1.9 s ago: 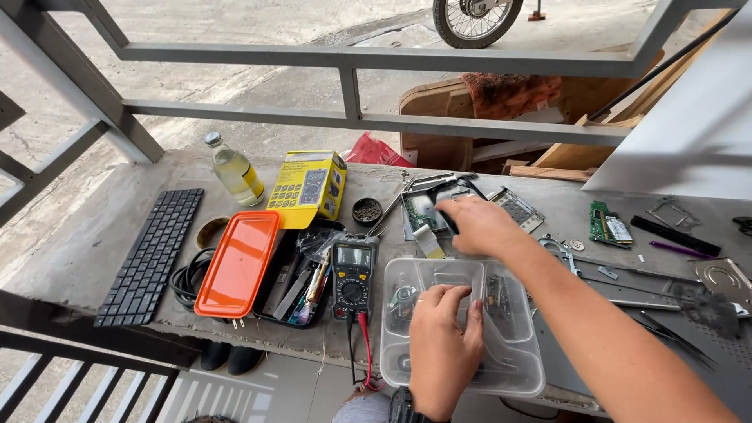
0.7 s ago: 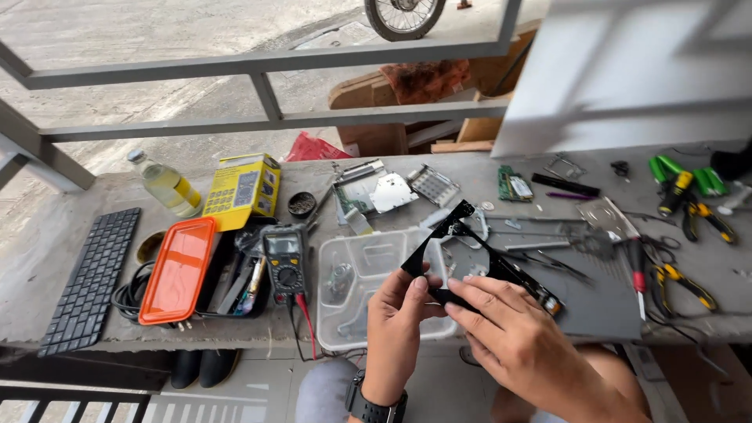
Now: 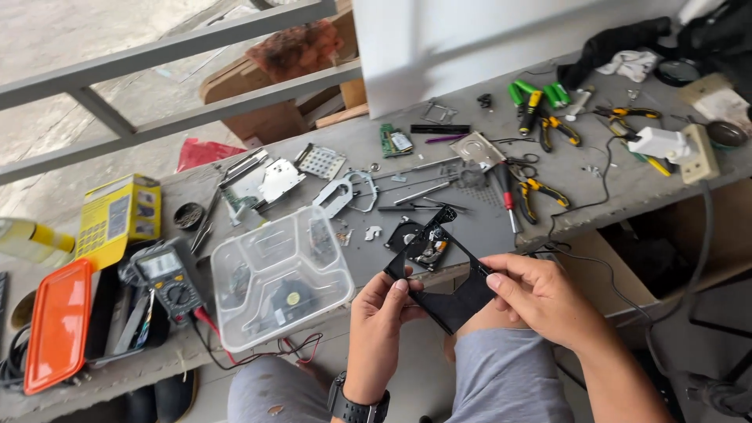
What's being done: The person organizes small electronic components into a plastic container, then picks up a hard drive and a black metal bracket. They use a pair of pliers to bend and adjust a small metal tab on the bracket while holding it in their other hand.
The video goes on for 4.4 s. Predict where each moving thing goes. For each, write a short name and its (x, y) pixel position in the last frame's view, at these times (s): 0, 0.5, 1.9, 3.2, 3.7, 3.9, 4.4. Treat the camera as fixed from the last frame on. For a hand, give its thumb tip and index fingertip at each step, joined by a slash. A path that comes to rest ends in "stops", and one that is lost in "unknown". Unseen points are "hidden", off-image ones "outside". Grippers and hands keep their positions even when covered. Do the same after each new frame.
black bracket frame: (442, 273) (473, 273) (459, 280) (454, 280) (447, 279) (443, 260) (400, 265)
left hand: (402, 280)/(417, 274) (431, 268)/(440, 275) (416, 278)/(422, 291) (413, 280)/(422, 273) (401, 278)/(427, 265) (446, 303)/(458, 278) (422, 287)/(430, 271)
right hand: (492, 281)/(478, 265) (524, 288)/(502, 273) (514, 314)/(500, 276) (513, 318)/(497, 288) (495, 306)/(479, 295) (471, 298)/(466, 289) (488, 234)/(484, 230)

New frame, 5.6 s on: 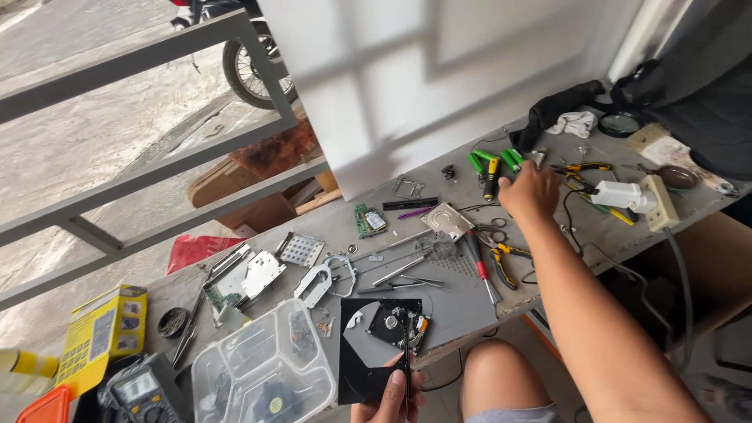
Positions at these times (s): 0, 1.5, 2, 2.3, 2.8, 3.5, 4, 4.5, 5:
black bracket frame: (380, 351) (349, 359) (348, 378) (357, 373) (367, 369) (365, 368) (361, 365) (373, 361) (363, 359)
yellow and black cutting pliers: hidden (418, 297) (391, 418) (390, 414) (404, 389) (408, 394) (410, 395) (411, 387) (407, 382)
left hand: (398, 372)/(405, 356) (381, 400)/(393, 396) (383, 419)/(387, 399) (387, 413)/(392, 401) (391, 412)/(394, 383) (388, 406)/(389, 381) (391, 401)/(405, 406) (396, 404)/(408, 394) (382, 395)/(393, 386)
right hand: (502, 178)/(523, 170) (449, 282)/(430, 272) (417, 412)/(400, 379) (415, 411)/(399, 378) (408, 407)/(405, 372) (417, 405)/(404, 372) (428, 404)/(406, 370) (425, 405)/(405, 367) (416, 392)/(400, 361)

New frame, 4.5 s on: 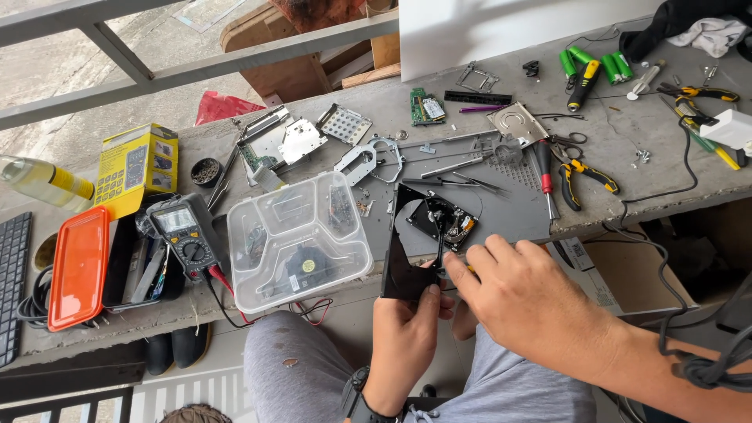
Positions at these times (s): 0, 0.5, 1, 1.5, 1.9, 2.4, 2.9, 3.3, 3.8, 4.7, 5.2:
black bracket frame: (415, 244) (405, 240) (406, 234) (409, 237) (407, 237) (409, 239) (401, 232) (406, 232) (407, 234) (407, 238) (399, 235)
yellow and black cutting pliers: (464, 271) (457, 267) (469, 267) (471, 264) (467, 263) (444, 266) (474, 253) (474, 267) (479, 277) (489, 290) (483, 288)
left hand: (432, 288)/(445, 282) (419, 277)/(431, 271) (431, 276)/(440, 295) (431, 276)/(442, 270) (429, 276)/(443, 266) (422, 282)/(439, 287) (424, 272)/(438, 286) (429, 271)/(435, 285) (421, 266)/(442, 274) (421, 257)/(425, 272) (426, 259)/(451, 266)
right hand: (464, 294)/(450, 256) (455, 281)/(444, 250) (469, 287)/(456, 252) (463, 282)/(452, 251) (462, 273)/(449, 251) (465, 332)/(446, 250) (465, 265)/(455, 235) (472, 276)/(457, 246) (471, 286)/(462, 256) (476, 306)/(465, 269) (474, 290)/(466, 264)

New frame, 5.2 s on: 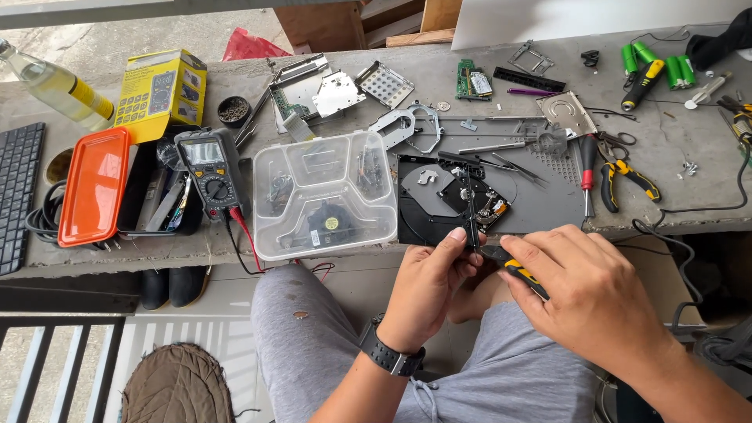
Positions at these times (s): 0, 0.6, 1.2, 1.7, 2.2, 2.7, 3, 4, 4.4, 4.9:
black bracket frame: (437, 203) (443, 203) (447, 193) (449, 165) (447, 168) (456, 180) (454, 178) (424, 226) (407, 274) (417, 287)
yellow and black cutting pliers: (519, 269) (506, 259) (500, 248) (511, 217) (536, 221) (538, 233) (531, 225) (511, 254) (490, 267) (497, 264)
left hand: (463, 232)/(485, 244) (469, 237)/(479, 251) (466, 223)/(450, 270) (471, 194)/(471, 228) (466, 186)/(486, 189) (479, 189)/(494, 198) (480, 186)/(494, 196) (490, 290)/(492, 256) (412, 299)/(423, 259) (435, 298)/(449, 279)
right hand: (508, 270)/(506, 243) (505, 267)/(499, 242) (512, 249)/(500, 241) (527, 216)/(510, 208) (526, 224)/(529, 201) (523, 241)/(527, 210) (531, 233)/(525, 202) (492, 259)/(495, 236) (476, 276)/(475, 248) (482, 275)/(475, 252)

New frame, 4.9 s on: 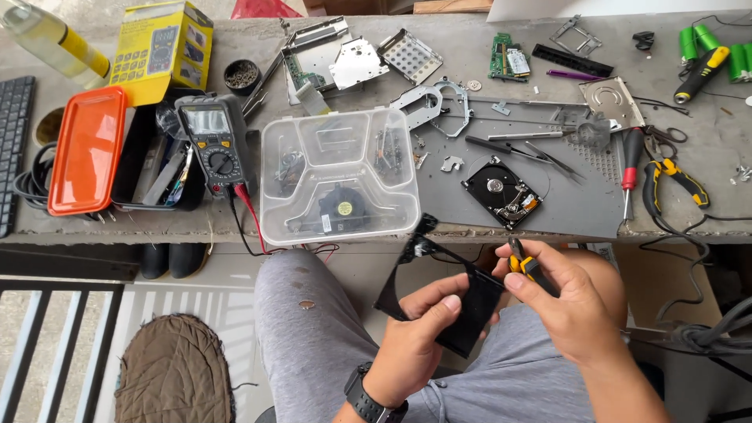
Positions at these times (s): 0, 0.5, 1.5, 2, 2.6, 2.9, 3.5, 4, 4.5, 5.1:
black bracket frame: (437, 286) (451, 290) (437, 275) (446, 284) (450, 285) (472, 308) (497, 346) (503, 346) (511, 332) (504, 336)
yellow and black cutting pliers: (526, 267) (513, 276) (538, 324) (552, 334) (539, 301) (550, 282) (561, 294) (547, 317) (547, 320) (554, 323)
left hand: (459, 301)/(474, 280) (473, 323)/(484, 296) (456, 302)/(466, 275) (463, 313)/(476, 280) (486, 313)/(482, 277) outside/(498, 422) (487, 302)/(473, 321) (495, 307)/(508, 310) (495, 308)/(511, 309) (491, 312)/(508, 305)
right hand: (509, 277)/(502, 251) (498, 290)/(494, 260) (511, 321)/(510, 300) (516, 319)/(521, 310) (511, 308)/(524, 283) (528, 288)/(526, 264) (542, 307)/(542, 273) (541, 322)/(540, 290) (542, 324)/(535, 289) (539, 329)/(531, 289)

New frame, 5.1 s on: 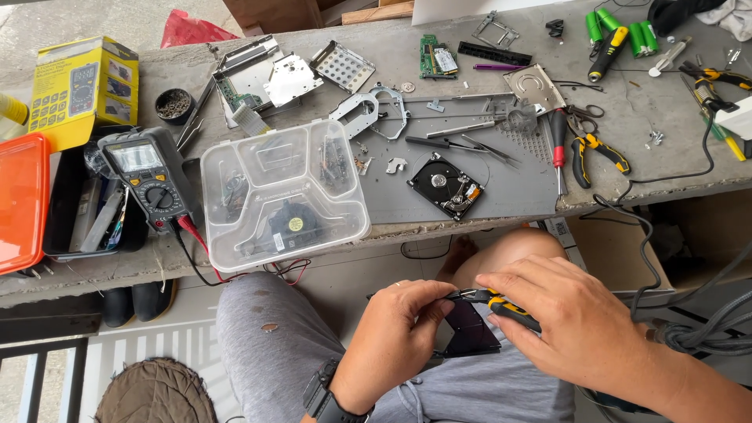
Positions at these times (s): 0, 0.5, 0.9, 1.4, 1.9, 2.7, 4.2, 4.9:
black bracket frame: (461, 327) (458, 331) (451, 324) (463, 344) (463, 339) (460, 332) stops

